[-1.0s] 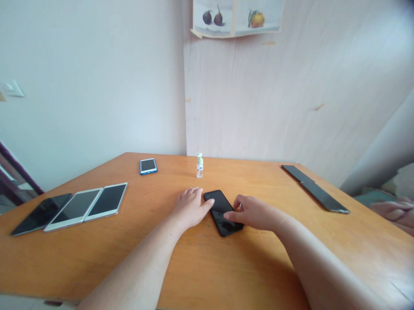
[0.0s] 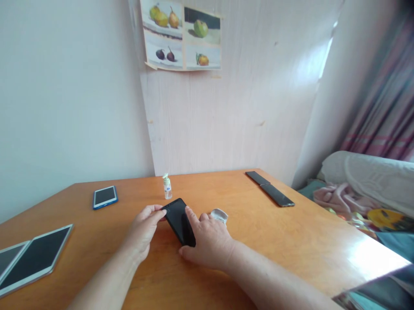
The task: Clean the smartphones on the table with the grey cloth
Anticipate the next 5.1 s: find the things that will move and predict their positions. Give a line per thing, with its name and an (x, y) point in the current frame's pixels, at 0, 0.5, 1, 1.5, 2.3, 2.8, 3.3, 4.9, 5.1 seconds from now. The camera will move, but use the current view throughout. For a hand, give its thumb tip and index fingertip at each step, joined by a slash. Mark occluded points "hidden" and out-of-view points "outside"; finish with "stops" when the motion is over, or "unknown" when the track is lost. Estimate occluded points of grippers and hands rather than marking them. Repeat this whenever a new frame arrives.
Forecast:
black smartphone: (181, 221) (185, 206) (245, 173) (278, 178) (259, 178) (246, 180) (257, 174) (257, 178) (257, 178)
left hand: (168, 210)/(165, 210) (171, 205)/(172, 203) (182, 217)/(178, 214) (182, 218)/(178, 215) (181, 218)/(178, 215) (180, 220)/(177, 216) stops
right hand: (180, 253)/(189, 207) (190, 216)/(197, 200) (250, 177)/(252, 176) (278, 185)/(287, 183) (257, 185)/(268, 179) (245, 184)/(254, 178) (255, 178)/(266, 173) (261, 175)/(265, 176) (265, 174)/(265, 179)

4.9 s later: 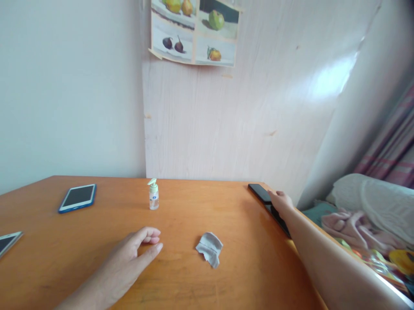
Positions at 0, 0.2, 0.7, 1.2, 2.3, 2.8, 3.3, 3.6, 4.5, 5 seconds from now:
white smartphone: (78, 196) (78, 196) (78, 196) (78, 196) (78, 196) (76, 200) (81, 198) (83, 210) outside (142, 285)
blue phone case: (78, 199) (78, 199) (78, 199) (78, 199) (78, 199) (77, 201) (83, 199) (85, 212) outside (141, 292)
left hand: (158, 246)/(158, 236) (159, 246)/(159, 237) (161, 248)/(160, 240) (147, 239)/(146, 235) (105, 211)/(96, 208) (104, 208)/(90, 206) (107, 204)/(89, 206) (104, 222)/(89, 225) outside (150, 250)/(141, 258)
right hand: (267, 192)/(271, 193) (272, 192)/(271, 197) (224, 223)/(227, 231) (204, 243)/(207, 244) (211, 230)/(213, 230) (209, 228)/(210, 236) (208, 226)/(209, 237) (208, 225)/(208, 236) (208, 222)/(210, 235) (176, 269)/(181, 272)

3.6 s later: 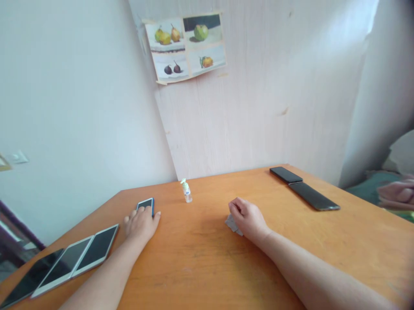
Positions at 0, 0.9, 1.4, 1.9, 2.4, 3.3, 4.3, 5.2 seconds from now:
white smartphone: (145, 208) (175, 259) (193, 251) (200, 255) (201, 234) (201, 238) (204, 238) (207, 236)
blue phone case: (146, 208) (176, 264) (193, 255) (200, 258) (201, 236) (201, 239) (204, 240) (207, 238)
left hand: (159, 213)/(151, 217) (184, 264)/(182, 269) (192, 228)/(188, 233) (206, 222)/(200, 227) (191, 203)/(189, 209) (192, 203)/(202, 210) (193, 205)/(199, 211) (203, 214)/(204, 216)
right hand: (232, 205)/(234, 214) (231, 203)/(235, 212) (212, 236)/(217, 240) (216, 244)/(215, 230) (207, 230)/(209, 236) (215, 219)/(206, 215) (216, 221)/(215, 222) (218, 219)/(221, 221)

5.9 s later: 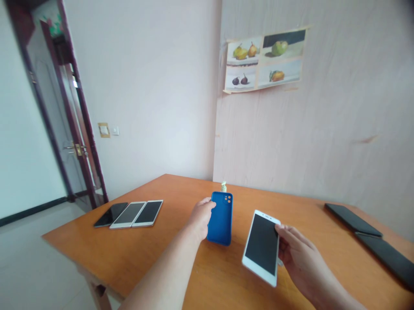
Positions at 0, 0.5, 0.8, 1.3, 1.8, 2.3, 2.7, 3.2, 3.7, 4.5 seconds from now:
white smartphone: (262, 246) (261, 248) (259, 250) (256, 242) (251, 229) (245, 230) (248, 234) (254, 240) (256, 241) (251, 244)
blue phone case: (220, 219) (206, 219) (207, 225) (201, 222) stops
grey cloth: (277, 244) (277, 244) (277, 244) (277, 244) (277, 244) (271, 240) (281, 231) (277, 236) (271, 237) (267, 238)
left hand: (218, 204)/(218, 203) (206, 206)/(206, 204) (207, 205)/(203, 199) (251, 234)/(243, 218) (250, 248)/(249, 229) (242, 245)/(241, 231) (245, 250)/(246, 232) (252, 258)/(251, 235) (258, 261)/(253, 238) (253, 260)/(237, 224)
right hand: (278, 226)/(278, 234) (275, 228)/(274, 235) (273, 229)/(272, 235) (270, 228)/(270, 223) (274, 224)/(275, 221) (271, 243)/(273, 239) (281, 229)/(277, 232) (279, 234)/(275, 234) (276, 237)/(270, 238) (273, 241)/(268, 240)

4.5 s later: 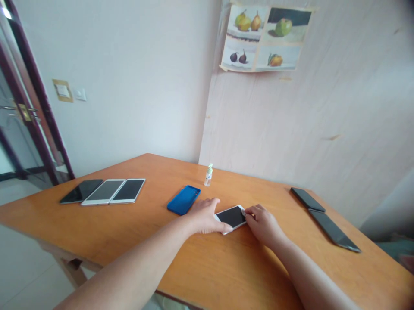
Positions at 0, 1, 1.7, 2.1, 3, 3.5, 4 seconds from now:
grey cloth: (245, 214) (238, 212) hidden hidden (236, 208) (240, 215) (247, 217)
left hand: (231, 230)/(220, 202) (223, 235)/(224, 207) (224, 233)/(223, 200) (223, 232)/(221, 193) (225, 234)/(222, 195) (225, 235)/(222, 197) (224, 234)/(223, 198)
right hand: (249, 216)/(244, 215) (238, 227)/(233, 214) (224, 225)/(217, 214) (226, 221)/(220, 212) (233, 221)/(229, 210) (239, 224)/(235, 215) (246, 223)/(242, 216)

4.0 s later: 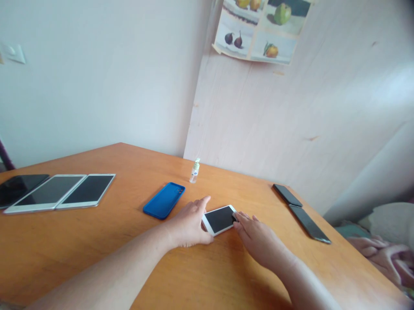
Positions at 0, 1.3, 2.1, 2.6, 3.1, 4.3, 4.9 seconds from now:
grey cloth: (236, 218) hidden (229, 213) (229, 208) (233, 207) (229, 211) (225, 220)
right hand: (235, 225)/(230, 216) (217, 241)/(205, 226) (227, 223)/(222, 215) (225, 217)/(221, 209) (229, 213)/(228, 205) (227, 221)/(224, 210) (229, 235)/(221, 221)

